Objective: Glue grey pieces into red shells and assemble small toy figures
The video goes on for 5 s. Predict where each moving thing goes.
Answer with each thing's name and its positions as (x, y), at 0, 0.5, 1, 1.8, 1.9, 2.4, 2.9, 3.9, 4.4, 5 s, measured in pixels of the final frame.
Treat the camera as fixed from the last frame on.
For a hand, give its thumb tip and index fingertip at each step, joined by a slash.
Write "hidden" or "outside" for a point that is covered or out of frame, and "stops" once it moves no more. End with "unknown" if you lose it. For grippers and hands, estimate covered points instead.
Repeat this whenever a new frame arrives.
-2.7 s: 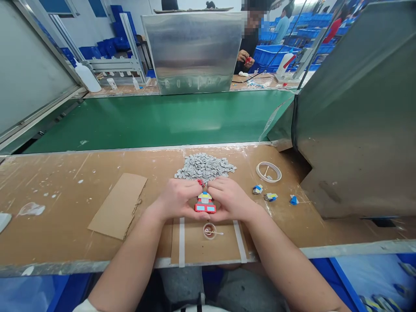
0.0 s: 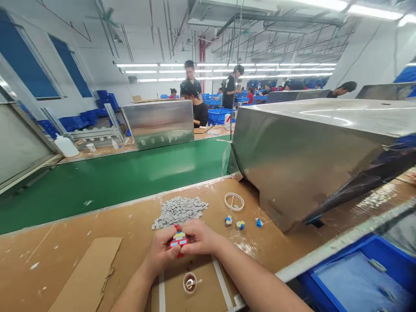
left hand: (180, 246)/(176, 248) (182, 252)/(174, 251) (183, 256)/(170, 251) (183, 256)/(171, 251) (183, 257)/(170, 251) (184, 255)/(169, 250) (183, 255)/(170, 251) (180, 251)/(174, 250) (181, 253)/(171, 251) (183, 255)/(170, 252)
right hand: (174, 256)/(190, 241) (180, 260)/(191, 245) (182, 265)/(191, 248) (182, 260)/(191, 248) (182, 261)/(192, 248) (181, 262)/(193, 248) (181, 262)/(191, 248) (172, 266)/(189, 244) (174, 264)/(190, 246) (180, 263)/(191, 248)

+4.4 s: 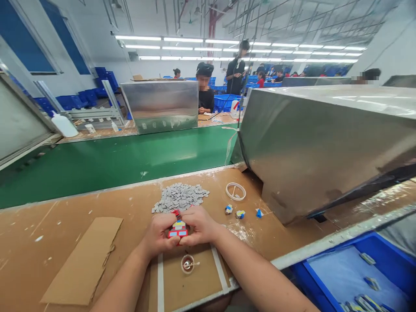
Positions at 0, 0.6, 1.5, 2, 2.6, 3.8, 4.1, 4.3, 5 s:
red toy figure with yellow and blue top: (178, 230) (179, 229) (179, 229) (175, 217) (175, 218) (185, 151) stops
red toy shell: (176, 213) (176, 213) (176, 213) (176, 213) (176, 213) (176, 213) (176, 213) (180, 223) (169, 230)
left hand: (180, 237)/(170, 234) (182, 239)/(169, 235) (183, 239)/(170, 235) (180, 225)/(172, 211) (183, 221)/(183, 205) (183, 210)/(183, 209) (177, 204)/(181, 201) (181, 208)/(184, 202) (196, 226)/(194, 213)
right hand: (173, 246)/(190, 230) (179, 246)/(191, 232) (180, 245)/(191, 232) (177, 225)/(178, 223) (175, 223)/(173, 220) (187, 158)/(188, 155) (193, 204)/(198, 202) (193, 219)/(196, 215) (205, 235)/(209, 237)

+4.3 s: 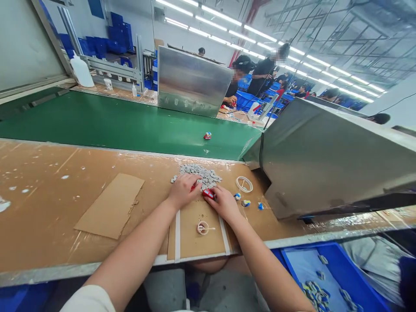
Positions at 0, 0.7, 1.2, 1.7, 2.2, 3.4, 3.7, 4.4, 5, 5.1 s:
red toy shell: (209, 194) (212, 195) (210, 197) (208, 200) (211, 205) (209, 201) (204, 195) (198, 191) stops
thin glue applicator stick: (208, 229) (208, 229) (209, 226) (216, 219) (214, 205) (207, 226) stops
small grey plastic piece: hidden hidden hidden hidden hidden hidden hidden (217, 180) (202, 189) (202, 189)
left hand: (201, 185)/(203, 181) (214, 201)/(211, 191) (215, 196)/(210, 197) (207, 187)/(194, 198) (212, 194)/(196, 203) (208, 188)/(194, 199) (203, 179)/(202, 197) (200, 174)/(200, 193) (200, 178)/(193, 193) (200, 178)/(193, 193)
right hand: (206, 197)/(208, 194) (219, 211)/(221, 214) (208, 225)/(214, 235) (220, 214)/(226, 227) (218, 203)/(224, 215) (206, 224)/(218, 233) (219, 195)/(220, 200) (215, 180)/(214, 182) (204, 188)/(204, 188) (203, 189)/(203, 190)

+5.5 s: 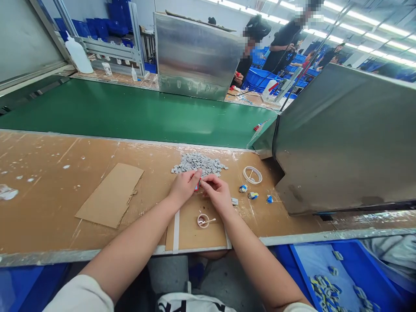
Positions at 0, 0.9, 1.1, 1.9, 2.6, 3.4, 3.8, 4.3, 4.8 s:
red toy shell: (198, 185) (197, 187) (196, 187) (200, 183) (200, 182) (202, 181) (200, 183) (206, 178) (210, 187)
left hand: (201, 170)/(194, 184) (201, 169)/(193, 184) (201, 170)/(194, 185) (202, 173)/(197, 183) (205, 175)/(199, 184) (201, 176)/(199, 183) (200, 172)/(198, 183) (210, 182)/(209, 174) (213, 196)/(216, 182)
right hand: (201, 182)/(201, 182) (202, 184)/(200, 185) (201, 183)/(200, 185) (203, 184)/(198, 177) (204, 184)/(198, 178) (205, 185)/(199, 177) (203, 185)/(197, 176) (210, 186)/(213, 167) (212, 193)/(213, 173)

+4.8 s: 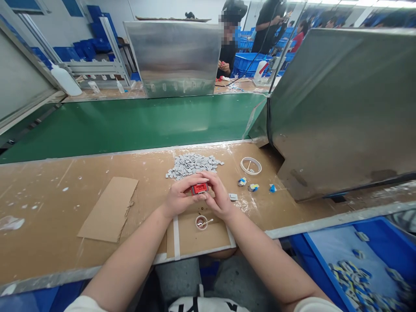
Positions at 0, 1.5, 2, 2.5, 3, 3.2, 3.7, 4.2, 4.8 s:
thin glue applicator stick: (207, 222) (208, 219) (206, 192) (202, 189) (203, 188) (200, 195) (204, 216) (204, 192) (202, 191)
left hand: (205, 198)/(207, 182) (198, 171)/(201, 190) (200, 172)/(202, 190) (201, 174)/(202, 191) (202, 173)/(200, 188) (201, 172)/(201, 189) stops
right hand: (204, 194)/(201, 174) (208, 215)/(222, 224) (214, 191)/(217, 205) (206, 188)/(212, 199) (203, 188)/(217, 199) (205, 192)/(219, 203) (206, 215)/(217, 222) (211, 189)/(219, 203) (203, 191)/(215, 201)

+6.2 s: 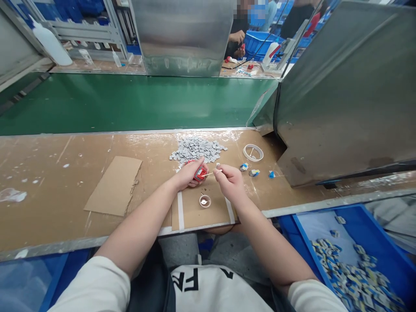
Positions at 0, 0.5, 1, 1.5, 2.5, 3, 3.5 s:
thin glue applicator stick: (209, 174) (208, 173) (208, 173) (209, 175) (207, 174) (209, 172) (206, 199)
right hand: (214, 170)/(224, 182) (212, 169)/(223, 181) (211, 170)/(222, 182) (212, 171)/(224, 182) (211, 171)/(222, 182) (215, 171)/(227, 182) (206, 196)/(215, 205)

